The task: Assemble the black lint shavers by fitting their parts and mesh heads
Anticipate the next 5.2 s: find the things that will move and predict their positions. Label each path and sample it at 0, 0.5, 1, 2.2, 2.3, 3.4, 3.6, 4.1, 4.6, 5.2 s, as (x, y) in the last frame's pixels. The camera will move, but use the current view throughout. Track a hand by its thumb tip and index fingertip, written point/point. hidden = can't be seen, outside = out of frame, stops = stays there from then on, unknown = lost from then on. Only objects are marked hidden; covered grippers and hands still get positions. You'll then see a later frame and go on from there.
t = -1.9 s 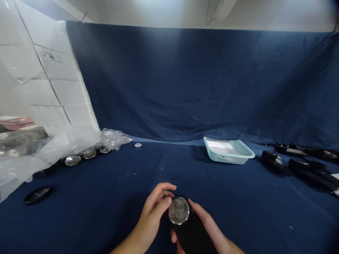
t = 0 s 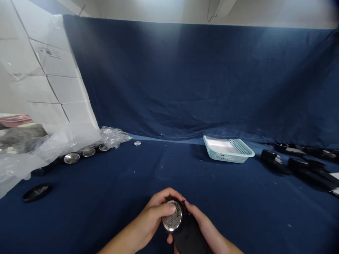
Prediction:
black lint shaver with silver mesh head: (184, 229) (183, 230) (183, 227) (185, 228) (185, 228) (185, 227) (184, 228) (186, 225) (184, 218) (177, 204)
left hand: (176, 208)/(183, 201) (179, 218)/(187, 205) (173, 211)/(187, 202) (176, 224)/(187, 202) (177, 226)/(187, 201) (177, 215)/(188, 200) (183, 221)/(189, 201) (188, 243)/(186, 192) (181, 204)/(177, 182) (175, 189)/(175, 181)
right hand: (185, 200)/(169, 239) (185, 200)/(169, 233) (186, 200)/(171, 241) (186, 197)/(171, 235) (186, 197)/(171, 234) (186, 198)/(173, 237) (184, 199)/(172, 238) (186, 195)/(166, 218) (189, 192)/(168, 210) (187, 196)/(171, 203)

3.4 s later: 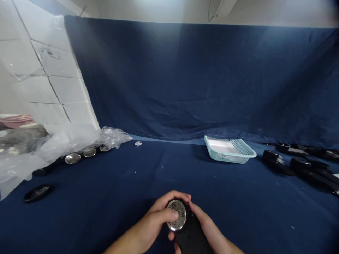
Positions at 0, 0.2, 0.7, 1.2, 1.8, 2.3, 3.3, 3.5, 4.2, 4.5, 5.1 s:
black lint shaver with silver mesh head: (187, 229) (186, 230) (188, 227) (185, 219) (179, 205) (189, 190) (191, 194) (186, 198) (182, 204) (186, 211) (185, 214)
left hand: (179, 217)/(190, 201) (185, 223)/(190, 202) (190, 245)/(187, 193) (183, 205)/(178, 183) (177, 190)/(176, 182) (179, 197)/(181, 185) (169, 208)/(185, 191) (166, 211)/(181, 190) (177, 213)/(179, 194) (179, 219)/(182, 198) (174, 220)/(180, 198)
right hand: (187, 199)/(174, 239) (186, 200)/(174, 240) (187, 196)/(167, 219) (190, 193)/(169, 211) (188, 197)/(172, 204) (197, 192)/(196, 182) (197, 190)/(198, 177) (191, 198)/(195, 178) (185, 218)/(187, 190) (190, 229)/(191, 199) (187, 238)/(187, 195)

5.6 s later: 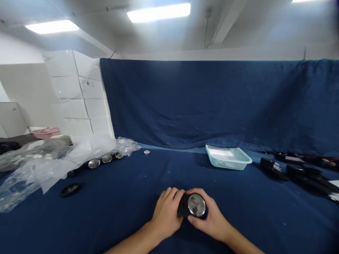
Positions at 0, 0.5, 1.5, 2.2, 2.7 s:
right hand: (192, 216)/(190, 194) (193, 220)/(189, 193) (193, 228)/(191, 194) stops

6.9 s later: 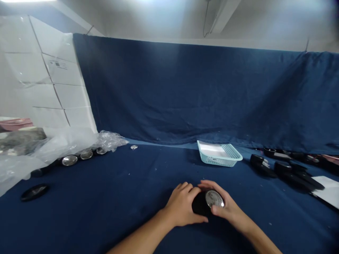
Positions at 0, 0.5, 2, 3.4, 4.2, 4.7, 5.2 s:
black lint shaver with silver mesh head: (204, 202) (205, 210) (206, 209) (204, 206) (206, 213) (206, 211) (205, 207)
left hand: (209, 227)/(202, 196) (211, 230)/(203, 201) (211, 229)/(204, 200) (207, 222)/(203, 198) (211, 232)/(203, 204) (208, 227)/(203, 202) (206, 221)/(203, 197)
right hand: (213, 210)/(204, 183) (210, 223)/(206, 197) (212, 221)/(208, 192) (208, 211)/(207, 192) (213, 230)/(206, 201) (211, 225)/(206, 197) (208, 215)/(207, 194)

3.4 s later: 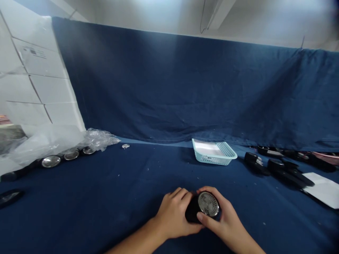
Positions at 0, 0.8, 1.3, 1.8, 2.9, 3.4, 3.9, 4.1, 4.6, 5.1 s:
black lint shaver with silver mesh head: (197, 208) (199, 216) (199, 213) (197, 210) (194, 199) (192, 196) (192, 198) (194, 200) (196, 204) (196, 205)
left hand: (200, 225)/(196, 199) (203, 235)/(196, 205) (200, 230)/(196, 203) (199, 224)/(196, 198) (195, 213)/(191, 192) (197, 212)/(190, 193) (198, 216)/(191, 193) (198, 218)/(192, 192) stops
right hand: (200, 215)/(200, 194) (205, 236)/(199, 204) (203, 230)/(199, 200) (200, 219)/(200, 195) (201, 204)/(203, 185) (203, 200)/(205, 185) (207, 199)/(207, 186) (208, 203)/(208, 186) (208, 214)/(205, 190) (208, 220)/(203, 191)

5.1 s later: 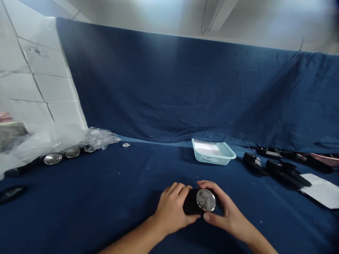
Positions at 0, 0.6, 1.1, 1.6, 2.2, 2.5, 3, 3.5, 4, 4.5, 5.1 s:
left hand: (197, 216)/(194, 190) (199, 220)/(193, 192) (198, 218)/(193, 192) (197, 218)/(192, 192) (199, 219)/(193, 193) (199, 220)/(193, 193) (198, 221)/(193, 191) (199, 221)/(193, 191) (198, 221)/(193, 192) (199, 225)/(195, 194) (198, 220)/(192, 191)
right hand: (206, 216)/(202, 188) (204, 219)/(202, 180) (204, 214)/(200, 185) (203, 213)/(199, 185) (203, 216)/(200, 183) (205, 214)/(202, 182) (218, 205)/(212, 173) (216, 201)/(208, 185) (214, 197)/(216, 199) (214, 195)/(215, 198) (214, 193)/(214, 195)

